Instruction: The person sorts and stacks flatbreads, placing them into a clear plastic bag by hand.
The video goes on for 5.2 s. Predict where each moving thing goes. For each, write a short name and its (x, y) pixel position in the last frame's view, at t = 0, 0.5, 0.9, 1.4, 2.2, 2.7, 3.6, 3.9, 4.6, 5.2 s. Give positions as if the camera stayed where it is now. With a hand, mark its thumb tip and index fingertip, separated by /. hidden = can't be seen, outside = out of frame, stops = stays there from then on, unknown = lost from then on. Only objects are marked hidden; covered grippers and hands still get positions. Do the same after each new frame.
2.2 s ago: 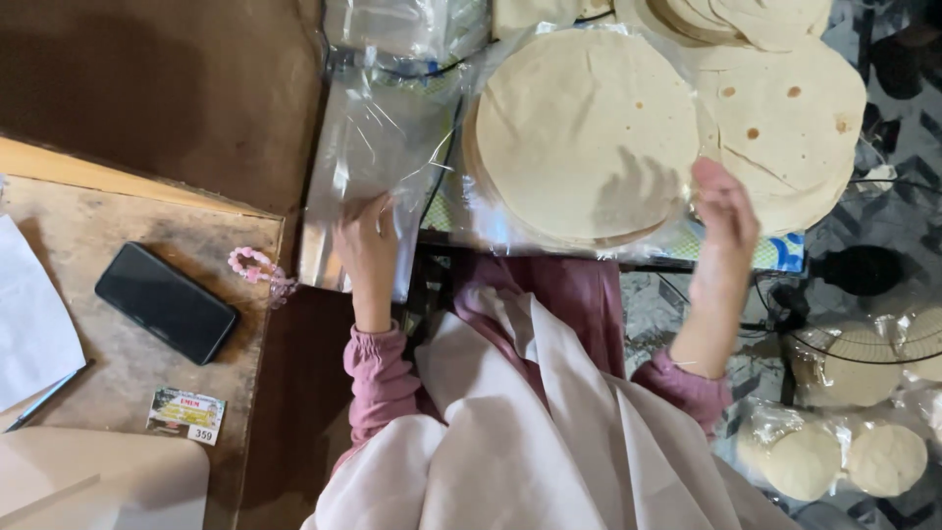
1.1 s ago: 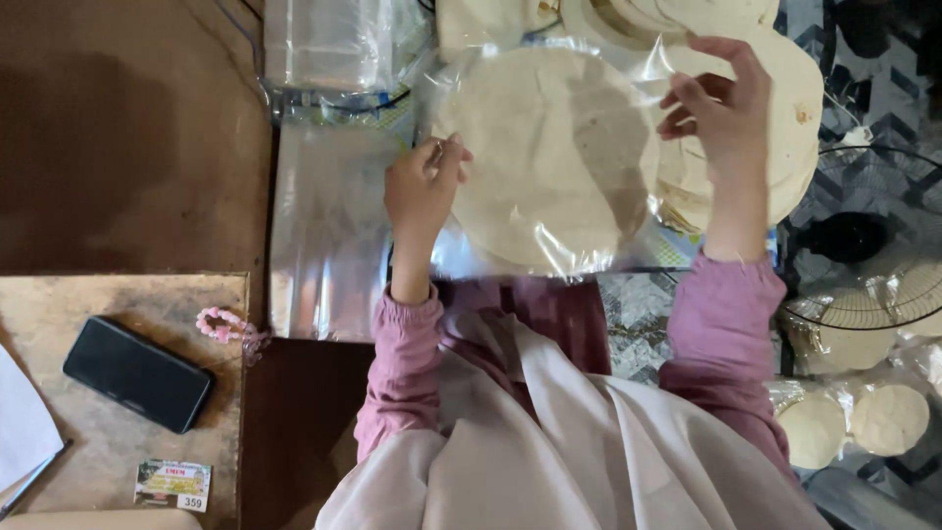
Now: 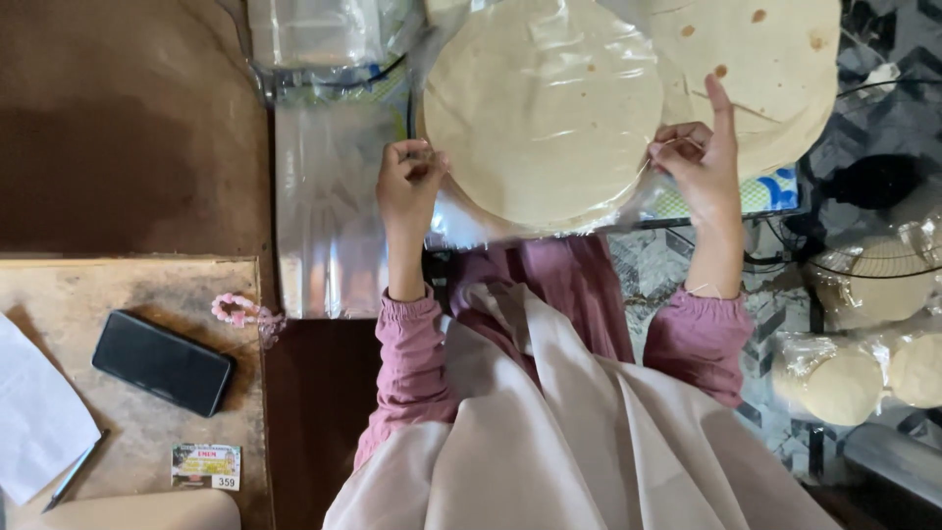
round flatbread with brown spots: (740, 56) (740, 56) (740, 56) (740, 56) (742, 53) (734, 59) (758, 84) (759, 85) (750, 88) (746, 92)
stack of round flatbreads: (743, 88) (743, 88) (743, 88) (743, 88) (735, 85) (727, 92) (748, 119) stops
left hand: (446, 156)/(425, 147) (519, 121)/(483, 66) (545, 146)/(468, 61) (533, 151)/(462, 65) (537, 141)/(466, 59) (534, 137)/(471, 59) (532, 135)/(469, 56) (532, 133)/(470, 55) stops
right hand: (656, 149)/(713, 76) (620, 135)/(647, 65) (632, 207)/(650, 95) outside (809, 35)/(840, 31) (805, 43)/(819, 79) (842, 127)/(823, 133) (843, 132)/(819, 139) (824, 140)/(803, 145) (833, 127)/(827, 132)

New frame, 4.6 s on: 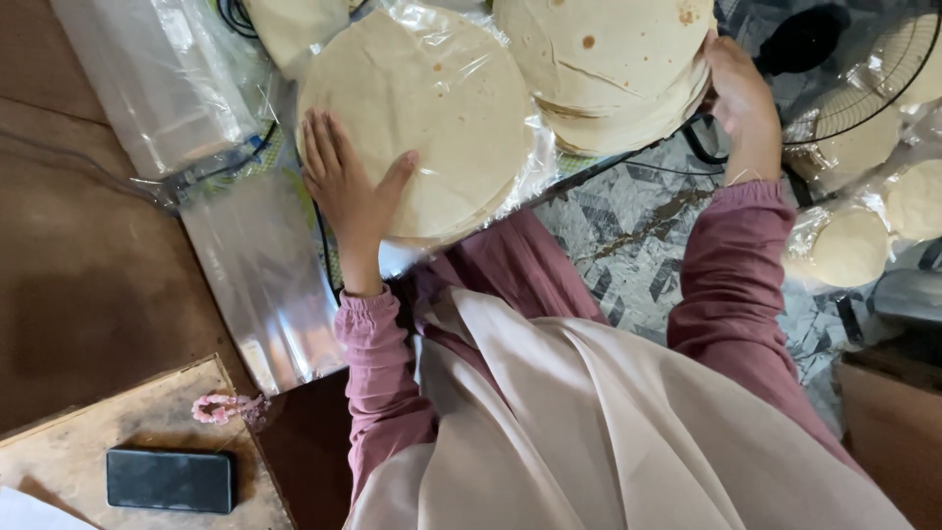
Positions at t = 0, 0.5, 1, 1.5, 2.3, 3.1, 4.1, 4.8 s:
right hand: (713, 33)/(697, 45) (718, 15)/(717, 21) unknown

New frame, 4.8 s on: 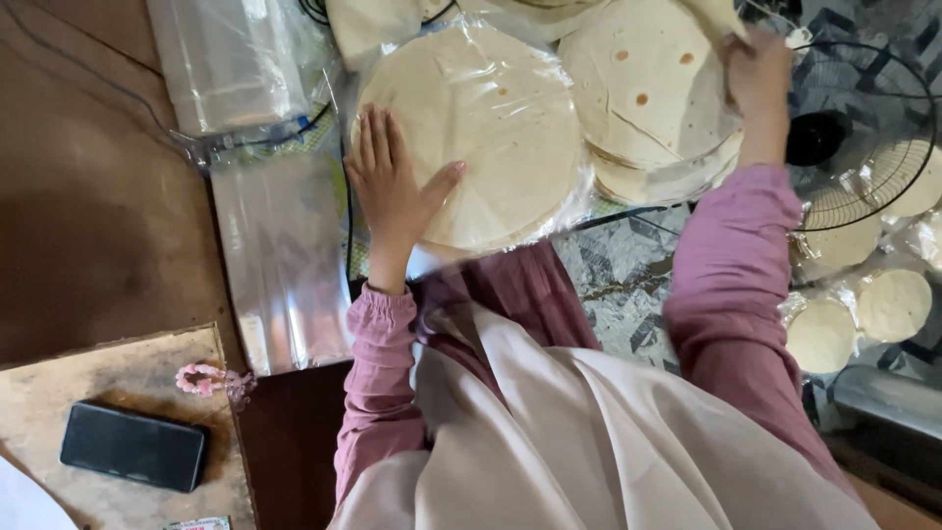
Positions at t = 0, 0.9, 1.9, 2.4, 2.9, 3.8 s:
round flatbread with brown spots: (656, 79) (648, 85) (642, 88) (668, 34) (466, 124) (474, 139)
left hand: (461, 169)/(386, 113) (452, 168)/(376, 117) (453, 175)/(395, 138) (443, 169)/(399, 142) (444, 194)/(397, 139) (335, 266)/(289, 254)
right hand: (718, 52)/(728, 39) (702, 32)/(706, 40) (720, 13)/(719, 12) outside (546, 101)/(546, 83) (549, 138)/(582, 67)

